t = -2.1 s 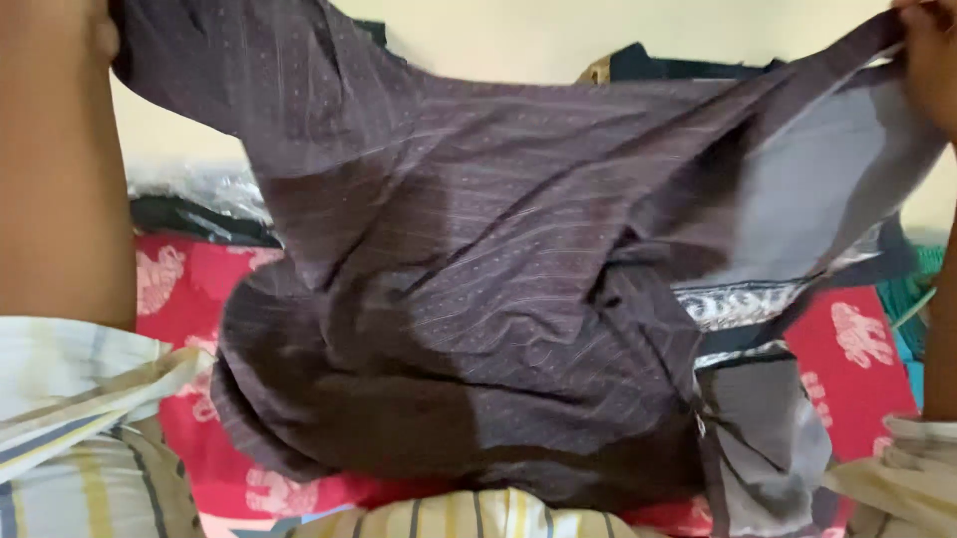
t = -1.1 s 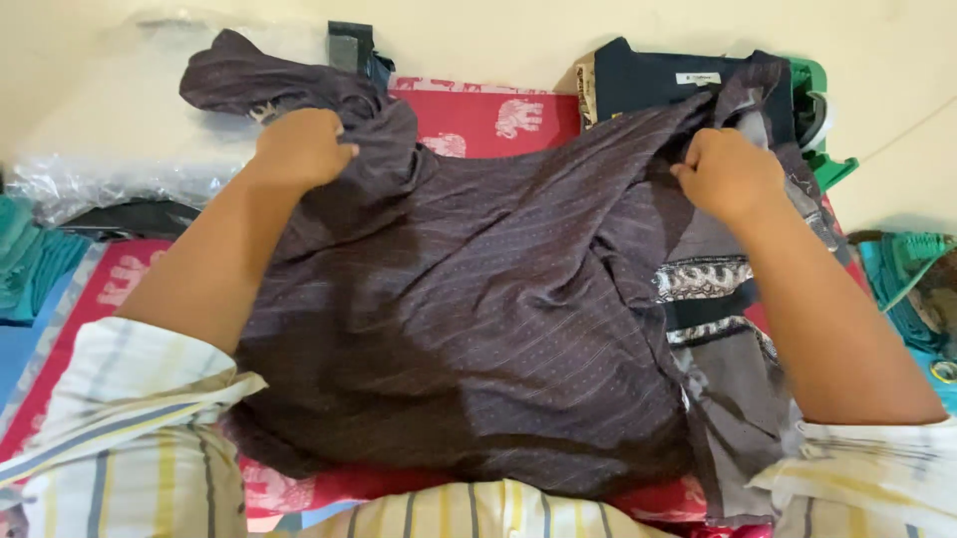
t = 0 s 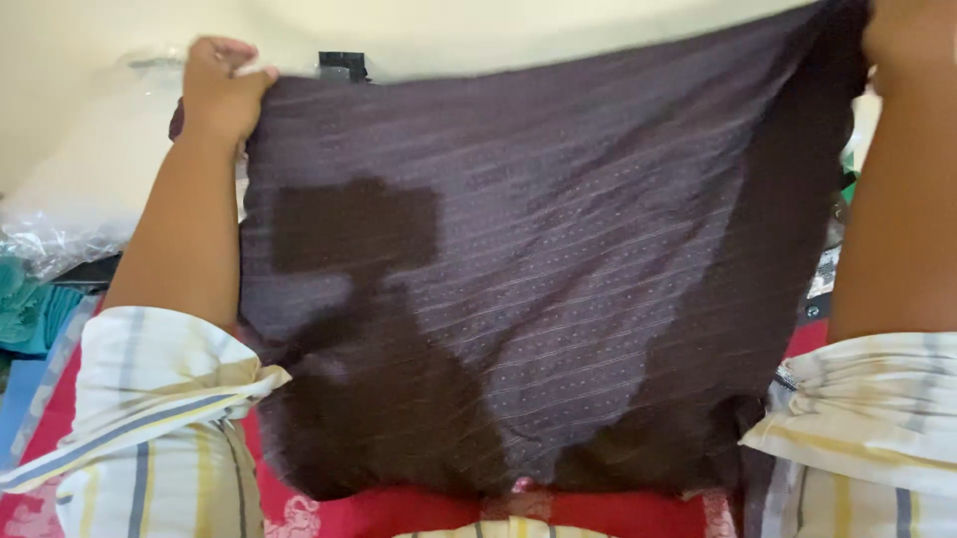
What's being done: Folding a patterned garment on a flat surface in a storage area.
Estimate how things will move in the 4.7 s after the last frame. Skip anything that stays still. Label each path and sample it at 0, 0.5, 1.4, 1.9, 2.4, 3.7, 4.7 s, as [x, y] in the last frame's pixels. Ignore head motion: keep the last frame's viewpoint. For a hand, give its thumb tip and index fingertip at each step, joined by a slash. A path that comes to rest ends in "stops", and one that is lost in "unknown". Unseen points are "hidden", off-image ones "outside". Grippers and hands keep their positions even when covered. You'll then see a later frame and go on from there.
dark purple pinstriped shirt: [523, 276] [538, 301] [559, 299] [531, 286] [530, 287] [503, 294] [430, 290]
left hand: [274, 68]/[247, 54] [242, 225]/[225, 223] [349, 299]/[338, 304] [167, 241]/[166, 236] [285, 364]/[259, 388] [255, 313]/[230, 318] [206, 284]/[174, 276]
right hand: [888, 55]/[888, 48] [803, 183]/[855, 155] [742, 305]/[772, 322] unknown

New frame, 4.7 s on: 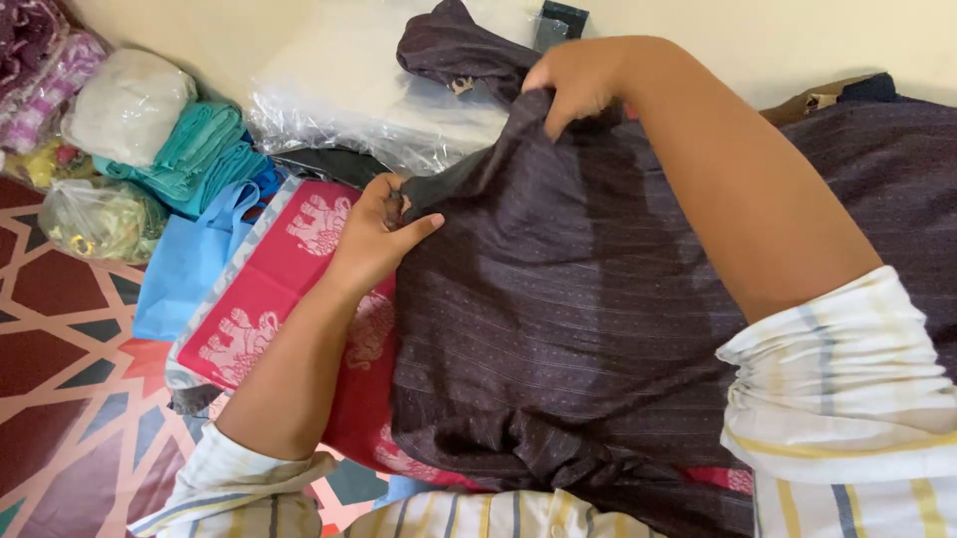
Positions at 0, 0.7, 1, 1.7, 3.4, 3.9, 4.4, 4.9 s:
dark purple pinstriped shirt: [673, 291] [664, 288] [695, 310] [753, 315] [689, 280] [771, 329] [792, 342] [822, 352]
left hand: [439, 216]/[413, 201] [428, 207]/[402, 176] [434, 220]/[409, 185] [458, 278]/[428, 206] [379, 310]/[372, 284] unknown
right hand: [548, 136]/[538, 128] [537, 77]/[495, 34] [584, 167]/[576, 139] [703, 494]/[711, 482] outside outside outside outside

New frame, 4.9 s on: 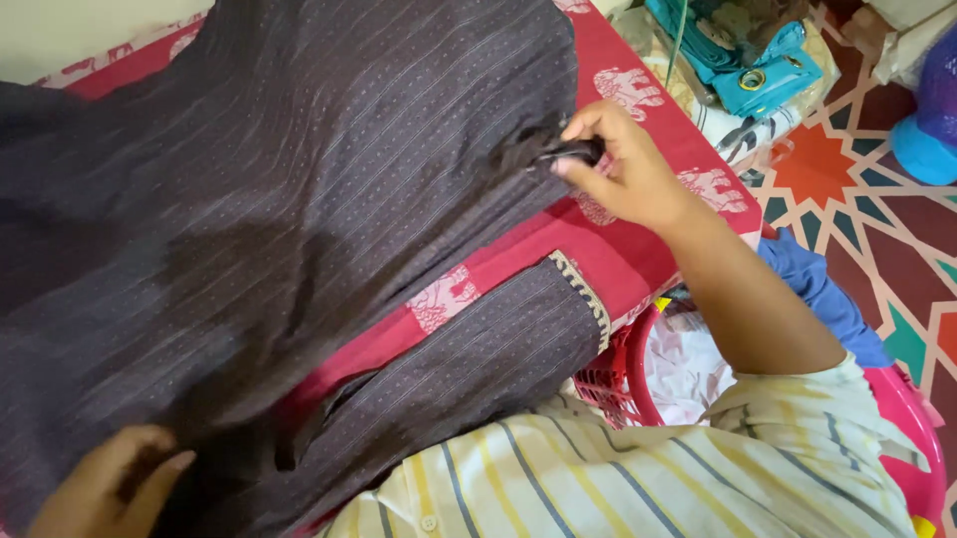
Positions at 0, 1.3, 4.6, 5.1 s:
left hand: [187, 464]/[178, 453] [144, 520]/[155, 482] unknown

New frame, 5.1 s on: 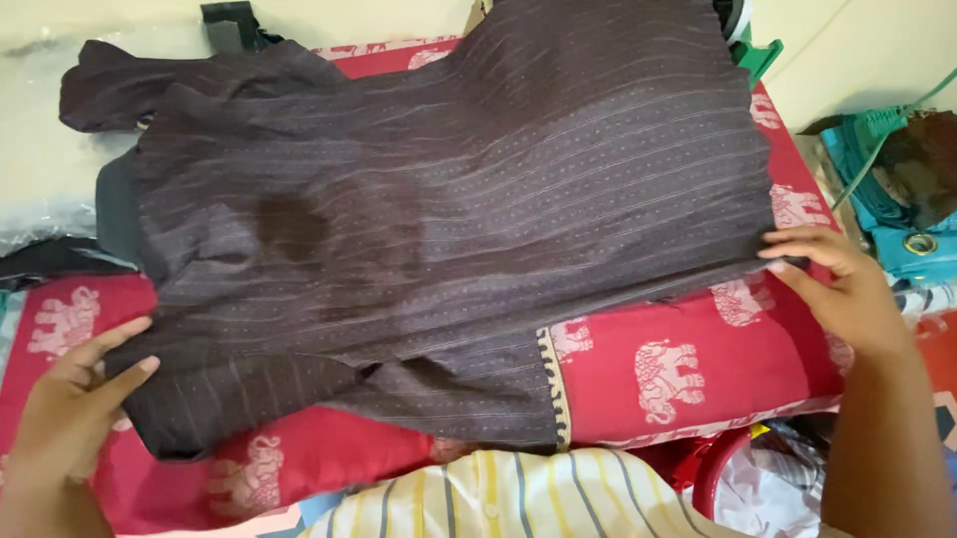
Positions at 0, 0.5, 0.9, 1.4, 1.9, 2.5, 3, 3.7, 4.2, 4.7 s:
dark purple pinstriped shirt: [441, 217] [447, 206] [440, 223] [459, 207] [422, 199] [436, 189] [425, 179] [436, 247] [461, 248] [471, 239]
left hand: [153, 363]/[145, 319] [153, 381]/[146, 351] [156, 388]/[167, 373] [153, 414]/[173, 378] [168, 349]/[134, 365] [167, 320]/[174, 309] unknown
right hand: [777, 266]/[764, 252] [664, 328]/[657, 308] [568, 414]/[552, 412] unknown

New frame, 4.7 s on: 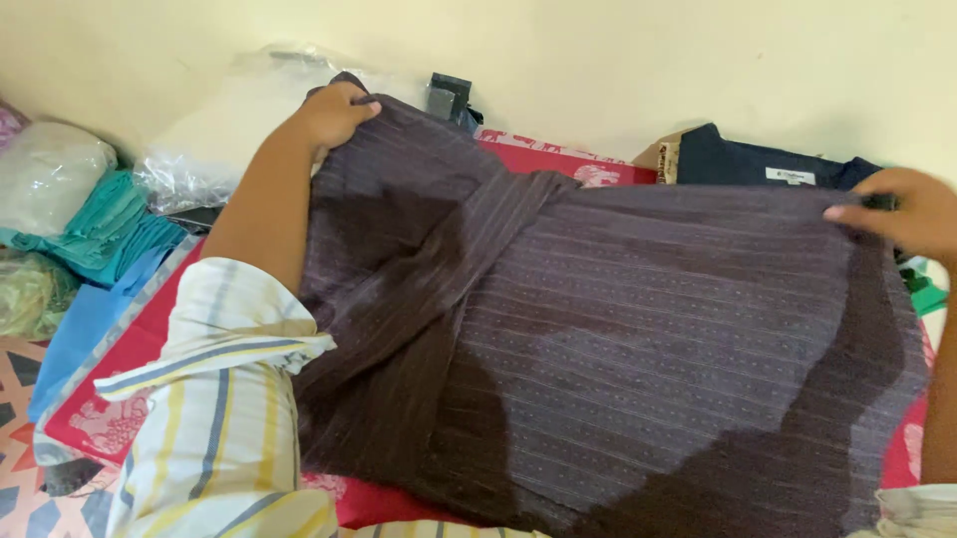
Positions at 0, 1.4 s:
left hand: [379, 104]/[375, 121] [331, 194]/[318, 190]
right hand: [824, 208]/[846, 208] [758, 272]/[774, 249]

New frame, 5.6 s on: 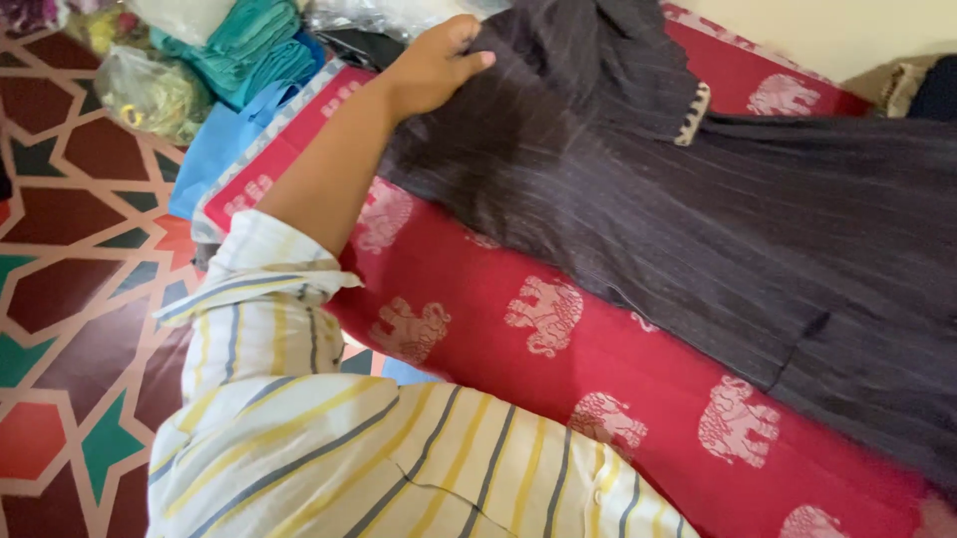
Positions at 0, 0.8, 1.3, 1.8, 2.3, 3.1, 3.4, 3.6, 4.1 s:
dark purple pinstriped shirt: [688, 224] [700, 210] [707, 202] [702, 209] [689, 204] [694, 222] [693, 240] [682, 251] [689, 261]

